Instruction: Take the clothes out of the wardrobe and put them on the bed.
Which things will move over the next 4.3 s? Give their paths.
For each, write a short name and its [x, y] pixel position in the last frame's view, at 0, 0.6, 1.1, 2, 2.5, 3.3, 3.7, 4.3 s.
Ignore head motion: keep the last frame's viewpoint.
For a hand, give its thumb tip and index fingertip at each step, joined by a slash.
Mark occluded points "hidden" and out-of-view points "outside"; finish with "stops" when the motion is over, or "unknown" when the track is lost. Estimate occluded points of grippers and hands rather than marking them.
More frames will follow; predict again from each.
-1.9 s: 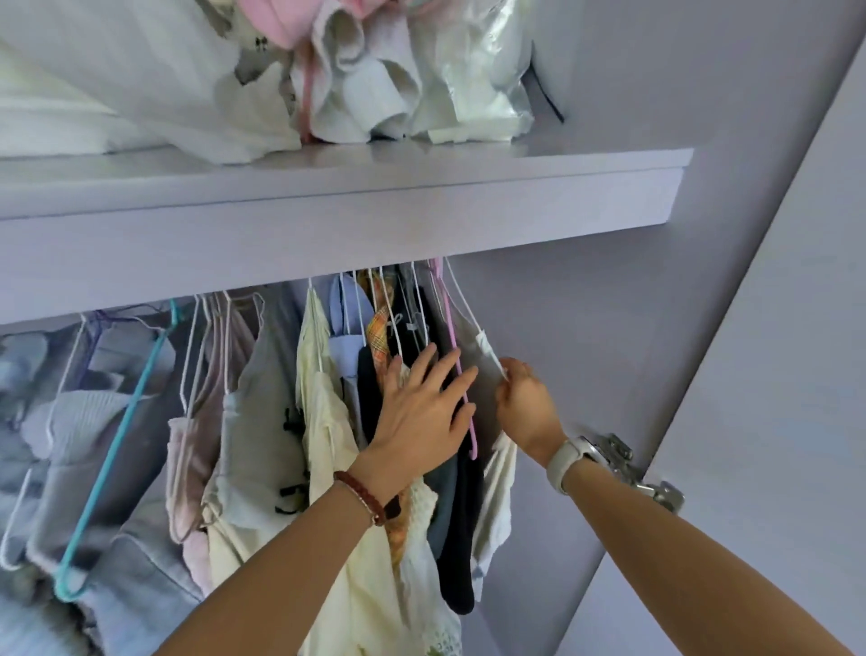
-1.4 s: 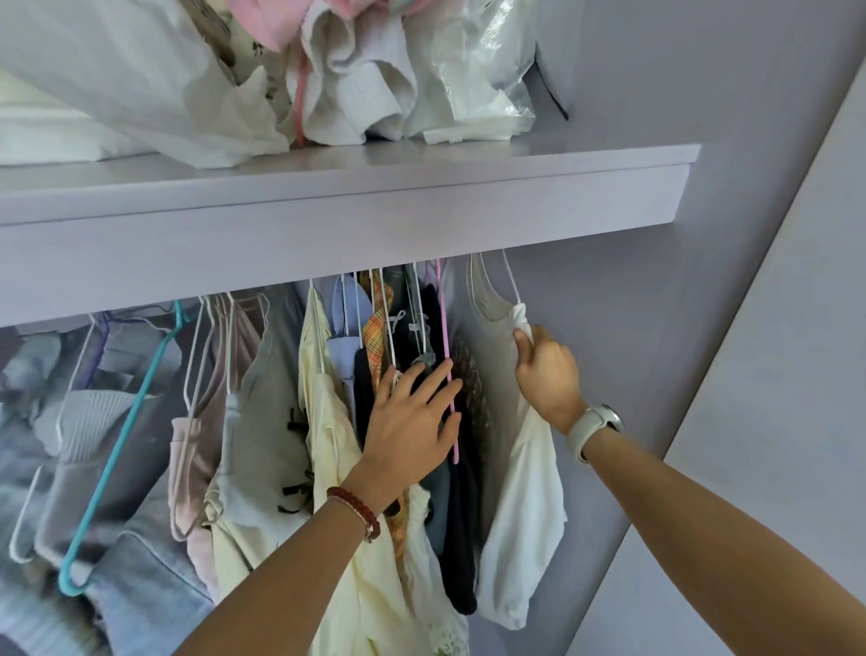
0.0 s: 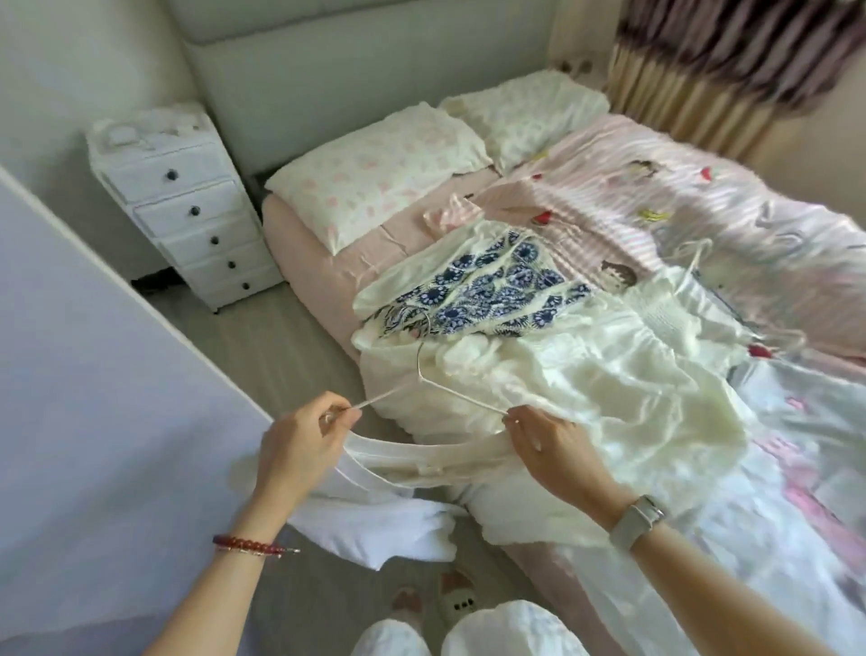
white T-shirt on a wire hanger: [399, 507] [654, 639] outside [860, 524] outside stops
left hand: [353, 411]/[348, 414] [708, 494]/[687, 493] outside [773, 443]/[771, 412] [737, 383]/[737, 356] outside unknown
right hand: [508, 418]/[503, 413] outside outside outside [844, 393]/[844, 372] [200, 565]/[169, 542] outside unknown

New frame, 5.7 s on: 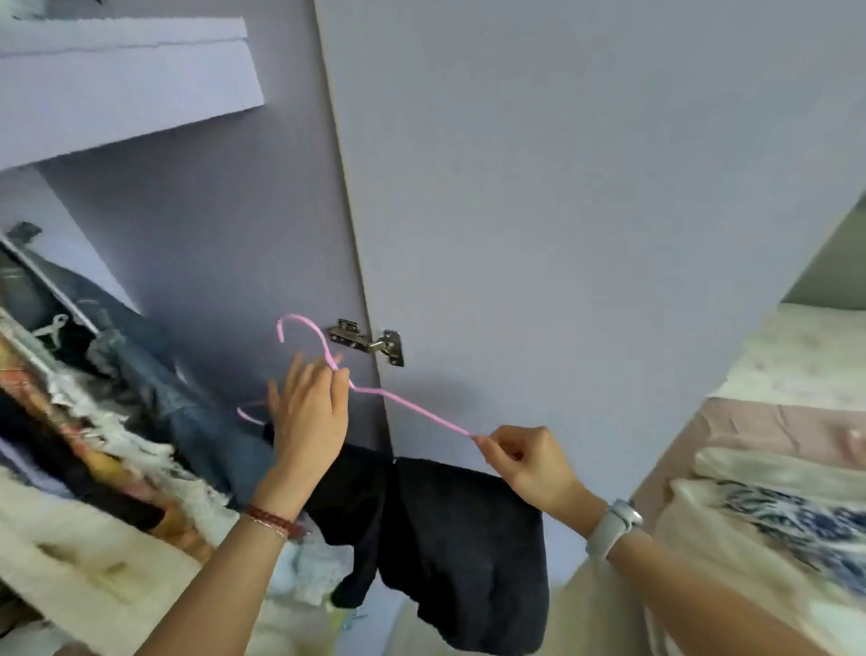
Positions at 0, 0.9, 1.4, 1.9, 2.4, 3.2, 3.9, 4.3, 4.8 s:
black trousers on a pink hanger: [433, 534] outside outside [850, 333] [806, 397] [796, 400] stops
left hand: [340, 376]/[335, 369] outside outside outside [821, 421]/[817, 399] [837, 413]/[837, 393] [702, 566]/[701, 531] [458, 518]/[450, 482] [78, 429]/[47, 394]
right hand: [476, 435]/[498, 467] outside outside outside outside outside [791, 551]/[767, 522] [555, 484]/[531, 453] [207, 383]/[194, 373]

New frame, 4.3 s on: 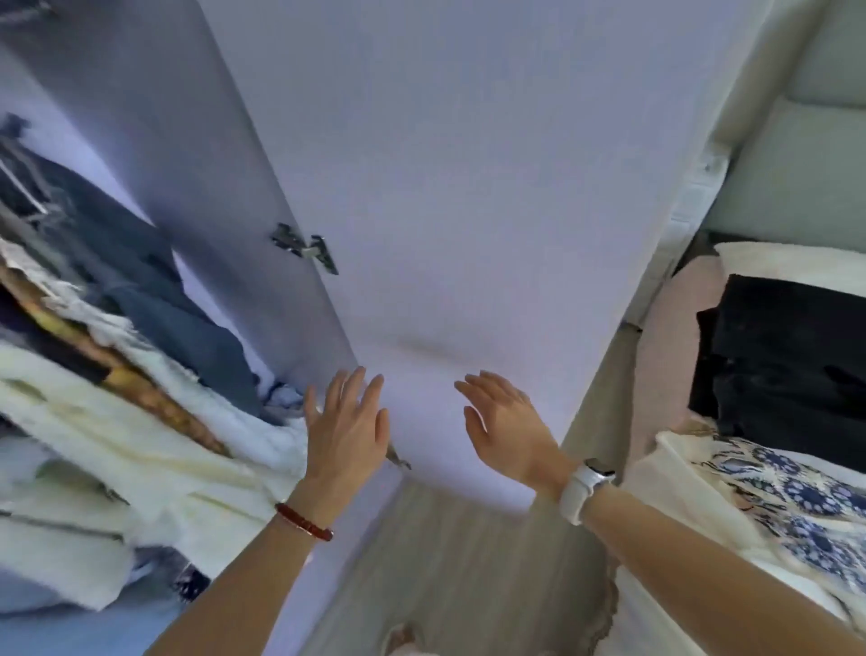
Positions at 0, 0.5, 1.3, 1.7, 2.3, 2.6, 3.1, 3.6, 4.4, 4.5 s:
frayed denim jacket on a wire hanger: [156, 298] [156, 298] [178, 290] [197, 290] [397, 437] [536, 532] outside outside outside outside
left hand: [374, 422]/[373, 389] [28, 288]/[11, 258] [73, 261]/[39, 244] [62, 255]/[36, 230] [348, 321]/[350, 319] [500, 412]/[484, 427] outside outside outside outside
right hand: [467, 405]/[455, 375] [147, 267]/[145, 259] [110, 181]/[141, 189] [182, 203]/[209, 215] [507, 418]/[520, 423] [753, 590]/[760, 591] outside outside outside outside

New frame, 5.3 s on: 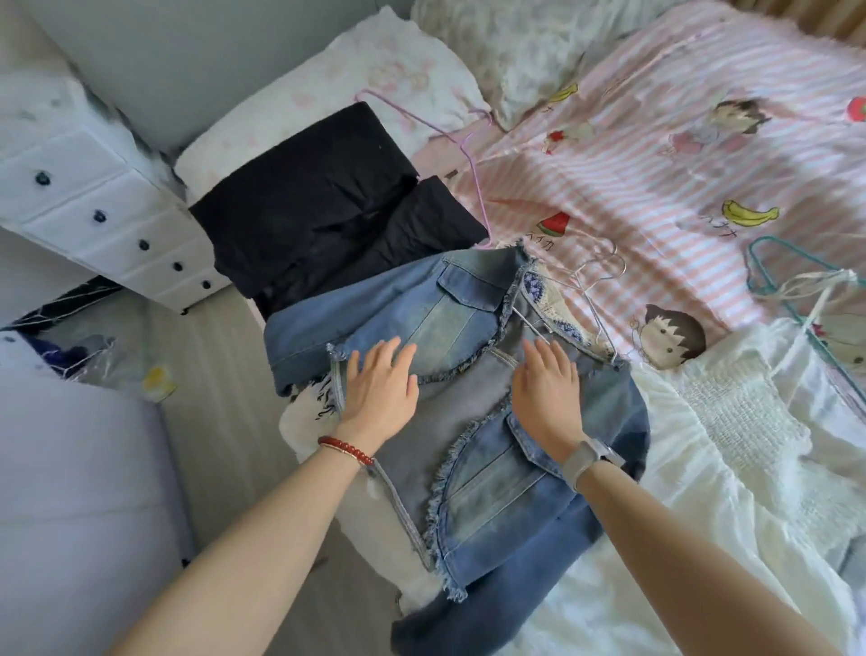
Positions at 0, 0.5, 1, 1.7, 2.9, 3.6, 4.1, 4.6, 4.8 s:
left hand: [409, 368]/[408, 336] outside unknown
right hand: [522, 365]/[526, 335] outside unknown

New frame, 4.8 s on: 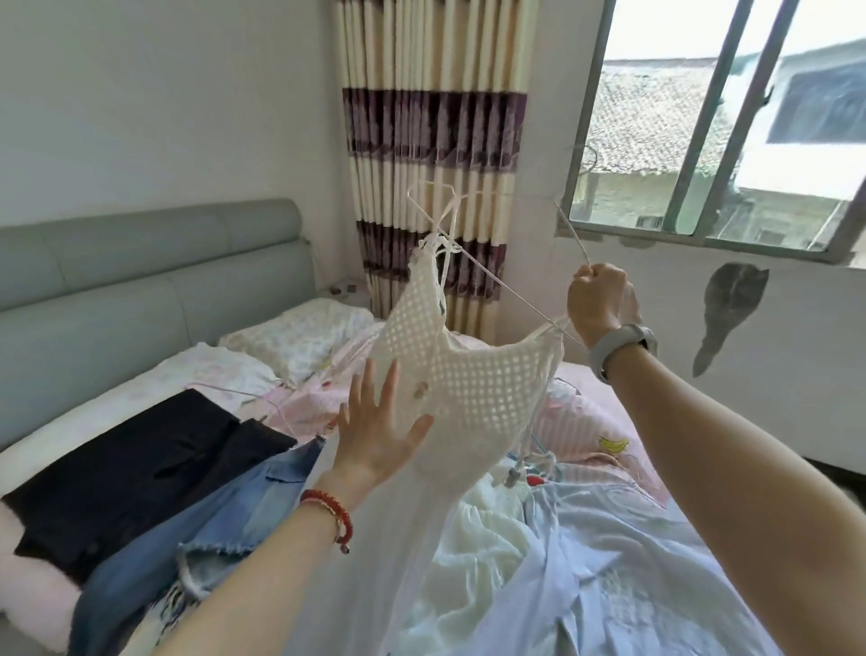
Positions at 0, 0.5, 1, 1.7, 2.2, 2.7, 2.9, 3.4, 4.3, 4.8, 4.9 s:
white crochet-top dress on a wire hanger: [419, 480] [465, 441] [458, 519] [428, 531] stops
left hand: [432, 409]/[392, 353] [482, 404]/[466, 366] [463, 496]/[448, 472] [438, 498]/[428, 480] [235, 637]/[210, 611] unknown
right hand: [591, 271]/[578, 286] [582, 312]/[576, 316] [527, 429]/[526, 432] [479, 449]/[479, 430] [307, 555]/[300, 531] unknown

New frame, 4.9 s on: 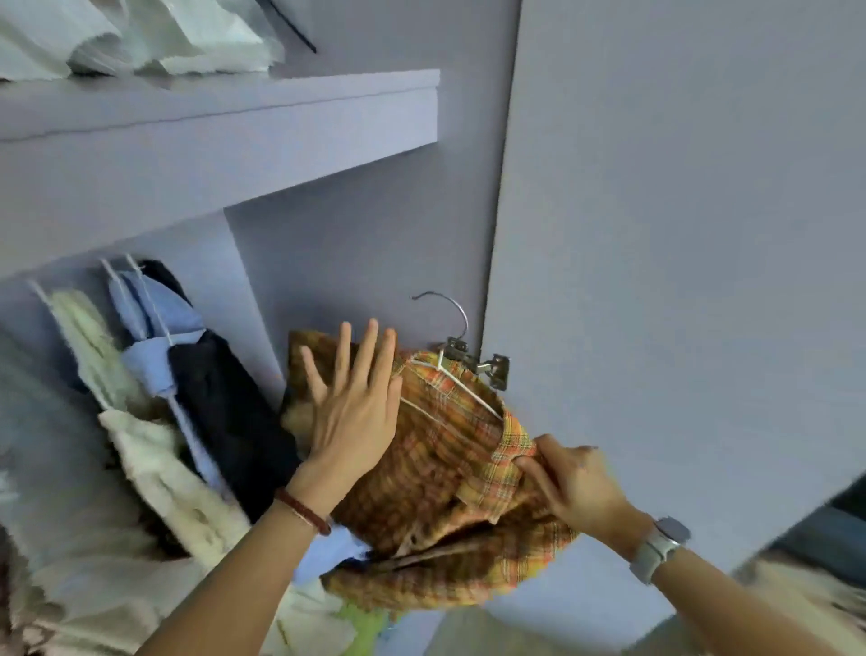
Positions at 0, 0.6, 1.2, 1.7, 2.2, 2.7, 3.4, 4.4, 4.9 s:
orange plaid shirt on a wire hanger: [426, 480] outside outside hidden hidden hidden hidden hidden hidden
black top on a wire hanger: [230, 413] [230, 413] [230, 413] [230, 413] [230, 413] [230, 413] [230, 413] [230, 413] [252, 403]
left hand: [401, 373]/[388, 332] outside outside unknown
right hand: [519, 443]/[536, 464] outside unknown

